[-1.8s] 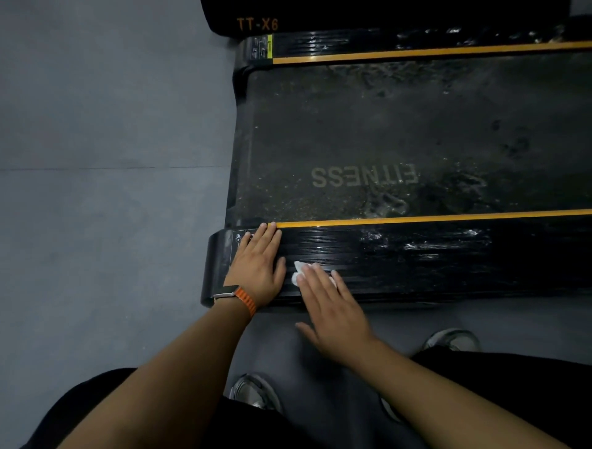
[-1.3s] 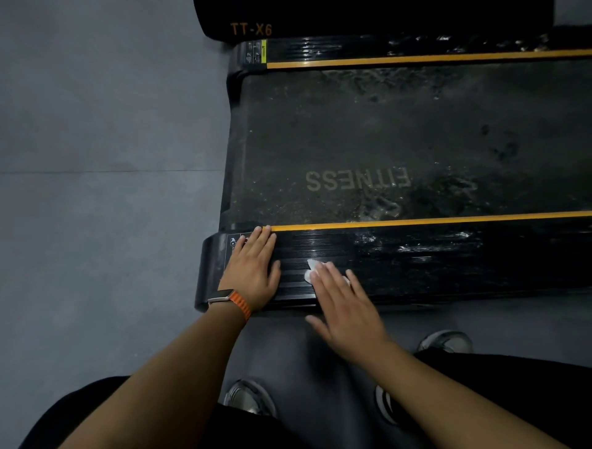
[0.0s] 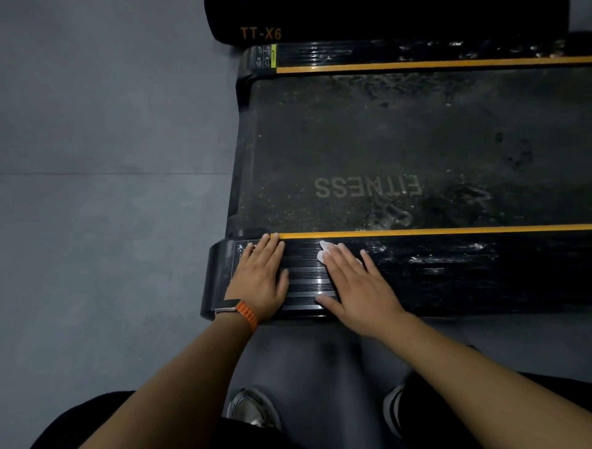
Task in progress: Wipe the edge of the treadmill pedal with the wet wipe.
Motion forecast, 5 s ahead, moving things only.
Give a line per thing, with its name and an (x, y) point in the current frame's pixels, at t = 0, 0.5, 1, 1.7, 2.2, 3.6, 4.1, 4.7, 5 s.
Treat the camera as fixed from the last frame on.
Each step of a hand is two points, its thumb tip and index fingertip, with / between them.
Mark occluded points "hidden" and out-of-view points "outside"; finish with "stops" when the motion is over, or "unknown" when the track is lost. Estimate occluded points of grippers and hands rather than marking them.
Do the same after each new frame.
white wet wipe: (327, 251) (348, 238) (372, 244) (367, 262) (374, 275) (376, 255) (395, 245) (362, 239) (380, 241)
left hand: (286, 268)/(281, 241) (290, 269)/(282, 241) (321, 268)/(310, 238) stops
right hand: (318, 293)/(328, 250) (340, 276)/(349, 236) (360, 282)/(372, 242) (355, 308)/(371, 267) (356, 322)/(375, 279) (365, 294)/(379, 258) (376, 276)/(394, 244) (346, 277)/(363, 236) (356, 279)/(377, 242)

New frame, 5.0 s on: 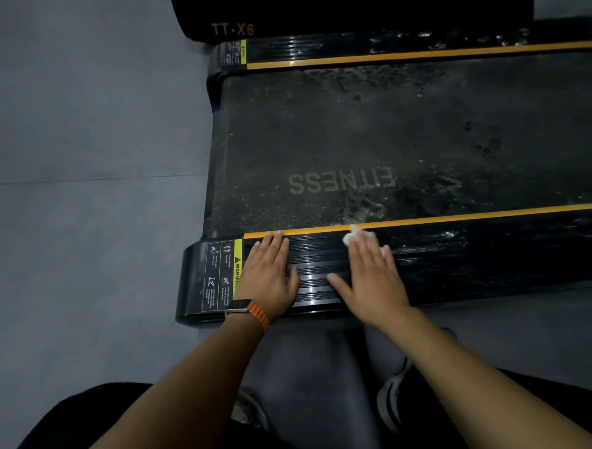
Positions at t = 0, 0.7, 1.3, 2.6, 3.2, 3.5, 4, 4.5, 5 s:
white wet wipe: (352, 235) (366, 258) (374, 276) (396, 247) (389, 232) (403, 228) (401, 240) (418, 245) (418, 263)
left hand: (296, 266)/(284, 239) (295, 265)/(284, 240) (302, 263)/(286, 237) (342, 258)/(325, 231) (339, 259)/(323, 234) (345, 259)/(323, 234) (350, 259)/(333, 235) stops
right hand: (330, 274)/(351, 236) (345, 299)/(366, 262) (371, 320)/(379, 280) (405, 290)/(400, 247) (391, 275)/(387, 231) (410, 268)/(401, 225) (408, 287)/(399, 241) (419, 290)/(418, 245) (415, 310)/(421, 266)

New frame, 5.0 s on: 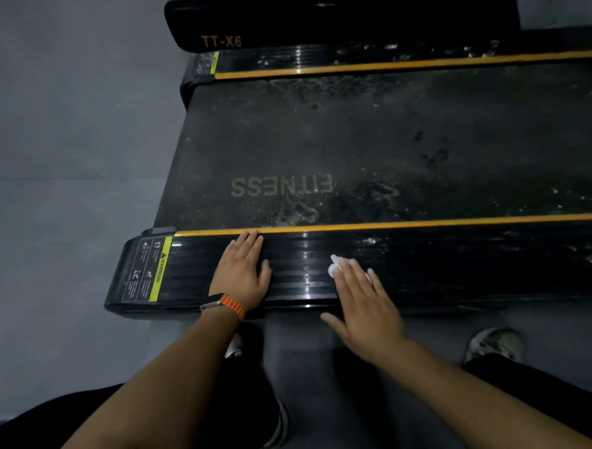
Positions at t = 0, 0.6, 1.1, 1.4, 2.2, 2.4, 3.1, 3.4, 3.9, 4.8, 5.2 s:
white wet wipe: (336, 266) (304, 279) (337, 264) (318, 255) (324, 238) (341, 230) (341, 236) (377, 237) (359, 251) (332, 275) (371, 262)
left hand: (266, 260)/(259, 237) (266, 259)/(259, 237) (266, 259)/(259, 236) (266, 258)/(258, 236) (266, 260)/(258, 237) (268, 260)/(260, 236) (310, 263)/(300, 238) stops
right hand: (324, 312)/(341, 269) (307, 327)/(311, 279) (334, 306)/(342, 268) (307, 302)/(319, 255) (311, 278)/(325, 236) (330, 269)/(341, 229) (326, 279)/(340, 236) (359, 277)/(378, 239) (341, 297)/(361, 256) (328, 336)/(337, 280) (357, 308)/(374, 268)

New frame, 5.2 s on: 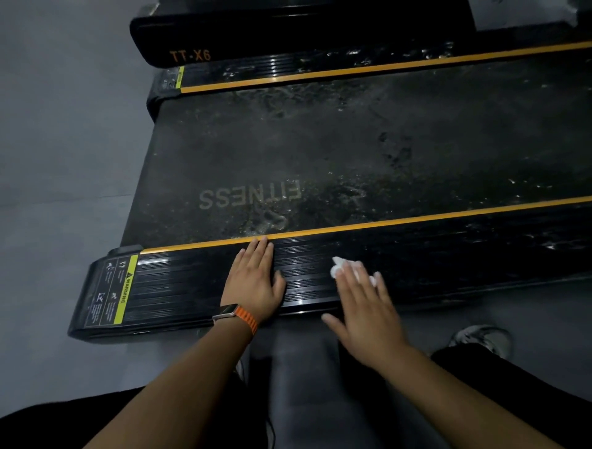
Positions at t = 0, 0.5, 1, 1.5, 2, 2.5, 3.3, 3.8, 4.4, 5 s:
white wet wipe: (339, 267) (325, 253) (323, 240) (339, 231) (355, 236) (363, 238) (348, 265) (365, 263) (388, 247) (366, 231)
left hand: (278, 270)/(269, 245) (277, 271)/(268, 245) (279, 271)/(269, 245) (279, 270)/(269, 245) (279, 271)/(269, 247) (278, 271)/(269, 247) (279, 272)/(268, 247) (321, 268)/(310, 239) stops
right hand: (328, 314)/(343, 272) (310, 295)/(327, 259) (314, 275)/(326, 238) (332, 267)/(342, 230) (337, 270)/(355, 235) (340, 278)/(360, 241) (329, 314)/(352, 271) (351, 307)/(370, 266) (375, 286)/(388, 252) (355, 271)/(366, 230)

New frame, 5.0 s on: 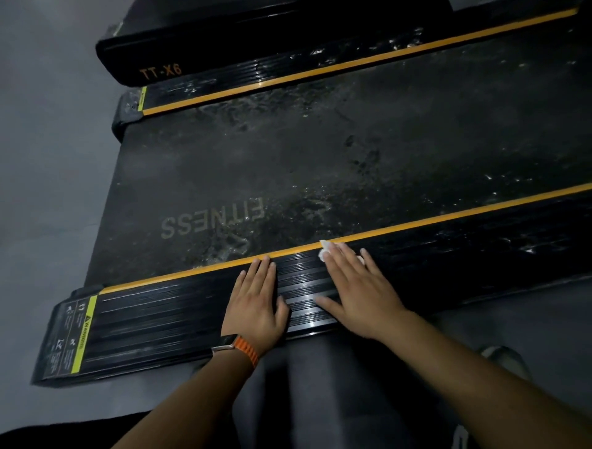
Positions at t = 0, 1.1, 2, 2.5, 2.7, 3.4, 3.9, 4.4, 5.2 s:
white wet wipe: (327, 250) (366, 256) (369, 280) (342, 296) (375, 289) (367, 270) (370, 257) (386, 243) (412, 240)
left hand: (281, 296)/(271, 264) (325, 289)/(309, 257) stops
right hand: (315, 295)/(328, 248) (364, 304)/(364, 254) (364, 336)/(370, 284) (346, 359)/(346, 302) (385, 345)/(380, 294) (361, 319)/(367, 273) (371, 300)/(371, 257) (381, 283)/(383, 242) (399, 280)/(409, 240)

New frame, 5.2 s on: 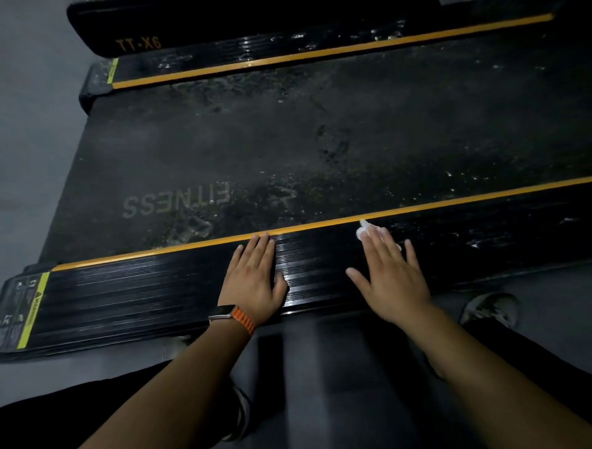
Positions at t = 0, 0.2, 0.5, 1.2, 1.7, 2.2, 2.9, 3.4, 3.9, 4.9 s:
white wet wipe: (366, 230) (334, 246) (357, 246) (369, 262) (399, 262) (367, 248) (390, 229) (370, 217) (377, 227) (396, 256)
left hand: (281, 272)/(270, 241) (280, 273)/(270, 242) (280, 272)/(270, 242) (279, 271)/(269, 242) (298, 266)/(282, 236) (312, 264)/(299, 233) stops
right hand: (350, 267)/(365, 230) (323, 290)/(334, 244) (334, 291)/(354, 252) (356, 308)/(371, 267) (383, 308)/(399, 267) (352, 290)/(366, 252) (373, 267)/(388, 229) (359, 256)/(370, 217) (367, 269)/(376, 229) (403, 303)/(401, 257)

